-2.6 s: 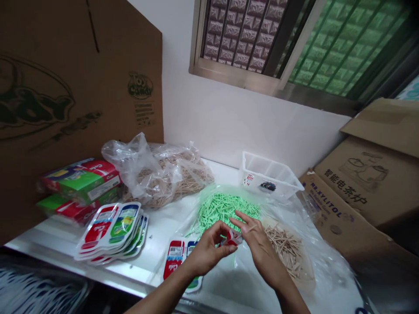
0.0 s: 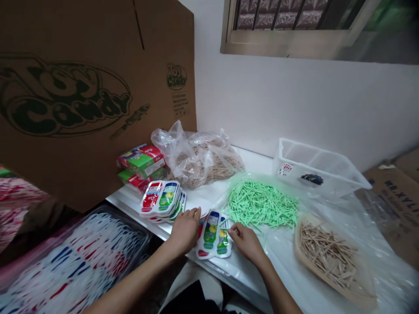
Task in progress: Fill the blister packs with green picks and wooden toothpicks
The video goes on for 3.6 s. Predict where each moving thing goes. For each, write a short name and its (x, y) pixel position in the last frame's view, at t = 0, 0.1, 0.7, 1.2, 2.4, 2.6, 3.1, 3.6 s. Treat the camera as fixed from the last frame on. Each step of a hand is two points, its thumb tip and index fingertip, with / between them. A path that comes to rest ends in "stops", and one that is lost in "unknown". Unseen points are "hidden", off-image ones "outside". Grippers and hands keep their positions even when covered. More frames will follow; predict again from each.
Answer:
red and green twin-bottle pack: (206, 232) (207, 231) (218, 228) (232, 234) (221, 220) (224, 219) (225, 212) (251, 182)
left hand: (198, 225)/(203, 210) (205, 219)/(211, 212) (213, 215)/(209, 213) (237, 218)/(237, 222) (230, 209)/(229, 211) (233, 209)/(231, 211) (232, 199)/(232, 203) (252, 181)/(254, 181)
right hand: (230, 230)/(231, 233) (230, 227)/(232, 223) (233, 220)/(232, 232) (245, 222)/(239, 225) (239, 194)/(237, 193) (238, 194)/(235, 192) (251, 192)/(244, 190) (262, 199)/(260, 199)

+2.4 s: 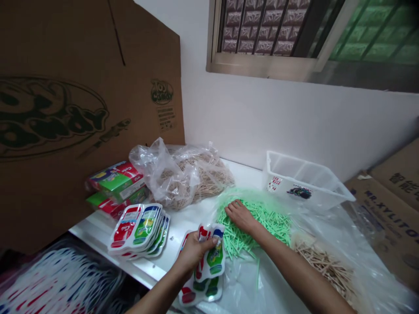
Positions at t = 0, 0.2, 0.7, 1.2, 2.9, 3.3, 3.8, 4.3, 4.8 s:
red and green twin-bottle pack: (209, 253) (212, 251) (214, 242) (243, 202) (239, 211) (248, 220) (243, 226) (244, 233) (242, 235)
bunch of green picks: hidden hidden hidden (254, 224) (271, 222) (264, 228) (264, 230) (259, 234) (258, 236)
left hand: (219, 240)/(218, 240) (222, 239)/(221, 240) (221, 226)/(221, 230) (242, 202)/(245, 202) (240, 209)/(241, 211) (248, 217)/(249, 219) (246, 227)/(241, 231) (243, 235)/(243, 233) (246, 238)/(242, 234)
right hand: (230, 215)/(228, 214) (228, 215)/(225, 213) (242, 213)/(235, 209) (254, 221)/(252, 221) (272, 217)/(269, 218) (263, 227)/(255, 224) (265, 236)/(263, 238) (264, 243)/(264, 249) (269, 244)/(267, 244)

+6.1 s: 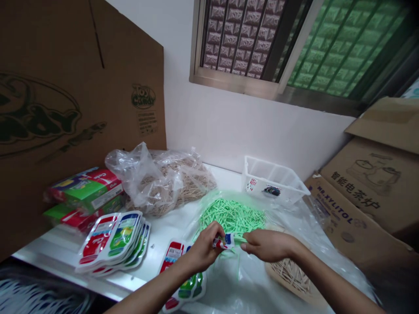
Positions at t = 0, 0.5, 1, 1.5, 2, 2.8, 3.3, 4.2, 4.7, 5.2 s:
red and green twin-bottle pack: (225, 242) (230, 249) (224, 265) (224, 269) (226, 272) (229, 274) (229, 274) (227, 271) (235, 256) (217, 236)
bunch of green picks: (239, 240) (235, 237) (231, 235) (231, 234) (234, 238) (236, 240) (235, 240) (235, 240) hidden hidden
left hand: (222, 245)/(224, 241) (229, 253)/(239, 248) (233, 241)/(225, 249) (232, 240)/(228, 250) (237, 245)/(232, 255) (237, 244)/(237, 254) (238, 246)/(236, 256) (237, 244)/(233, 257) (245, 256)/(245, 254) (222, 229)/(222, 229)
right hand: (242, 246)/(249, 254) (252, 248)/(232, 226) (236, 233)/(241, 244) (238, 234)/(243, 245) (238, 235)/(240, 245) (241, 238)/(241, 243) (239, 233)/(237, 241) (246, 237)/(244, 245) (246, 231)/(239, 229) (247, 237)/(246, 244)

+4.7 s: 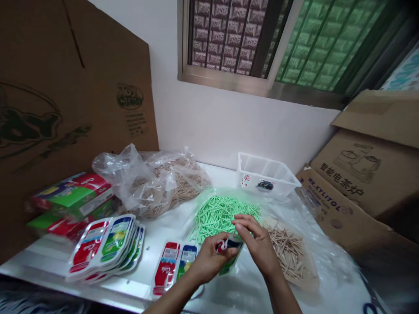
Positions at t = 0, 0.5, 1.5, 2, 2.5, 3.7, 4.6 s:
red and green twin-bottle pack: (228, 251) (211, 234) (224, 237) (226, 235) (241, 226) (282, 213) (255, 222)
bunch of wooden toothpicks: hidden hidden hidden hidden (285, 239) (288, 231) (259, 226)
left hand: (238, 250)/(238, 248) (215, 227)/(216, 226) (227, 229)/(226, 235) (229, 224)/(229, 228) (243, 214)/(242, 217) (282, 207)/(283, 215) (254, 212)/(253, 218)
right hand: (238, 227)/(232, 225) (241, 232)/(241, 239) (275, 249)/(277, 252) (282, 241)/(279, 239) (284, 233)/(282, 238) (291, 223)/(284, 225) (264, 234)/(261, 237)

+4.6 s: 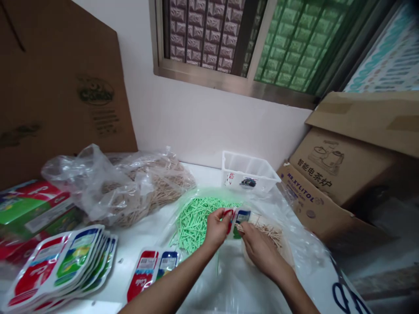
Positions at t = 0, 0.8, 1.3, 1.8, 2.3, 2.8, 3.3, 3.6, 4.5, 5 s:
red and green twin-bottle pack: (235, 222) (210, 233) (213, 251) (198, 279) (198, 281) (195, 275) (193, 277) (193, 278) stops
bunch of wooden toothpicks: (238, 226) (218, 231) (211, 230) (203, 230) (204, 231) (201, 231) (201, 232) (201, 233) (203, 235) (201, 237)
left hand: (234, 212)/(233, 218) (214, 239)/(212, 228) (213, 250)/(216, 249) (205, 241)/(209, 248) (207, 243)/(212, 244) (203, 241)/(208, 250) (204, 241)/(210, 243) (205, 242)/(209, 247) (203, 245)/(208, 255) (204, 247)/(209, 256)
right hand: (244, 233)/(241, 236) (225, 239)/(217, 214) (223, 242)/(205, 223) (207, 234)/(208, 242) (212, 235)/(210, 240) (209, 231)/(209, 238) (208, 233)/(206, 237) (209, 235)/(209, 240) (211, 235)/(211, 235) (213, 231)/(211, 237)

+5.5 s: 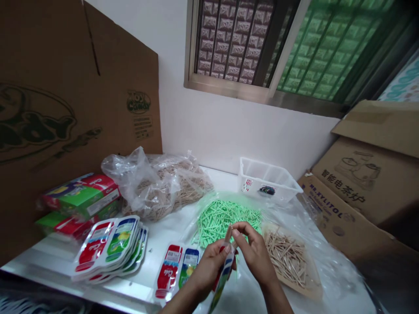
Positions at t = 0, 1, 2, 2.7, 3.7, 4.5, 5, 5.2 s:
red and green twin-bottle pack: (223, 272) (219, 246) (110, 250) (109, 242) stops
red and green twin-bottle pack: (179, 271) (179, 271) (179, 271) (180, 274) (206, 259) (205, 219) (228, 203) (228, 205)
left hand: (232, 244)/(233, 255) (217, 247)/(218, 228) (107, 239)/(101, 222) (170, 261)/(167, 264) (216, 248)/(211, 256) (210, 212)/(207, 210) (229, 202)/(230, 203) (228, 202)/(229, 204)
right hand: (235, 232)/(232, 232) (233, 246)/(227, 238) (123, 238)/(130, 237) (193, 259)/(193, 266) (234, 242)/(233, 247) (235, 219)/(232, 220) (234, 216)/(231, 217) (239, 207)/(229, 211)

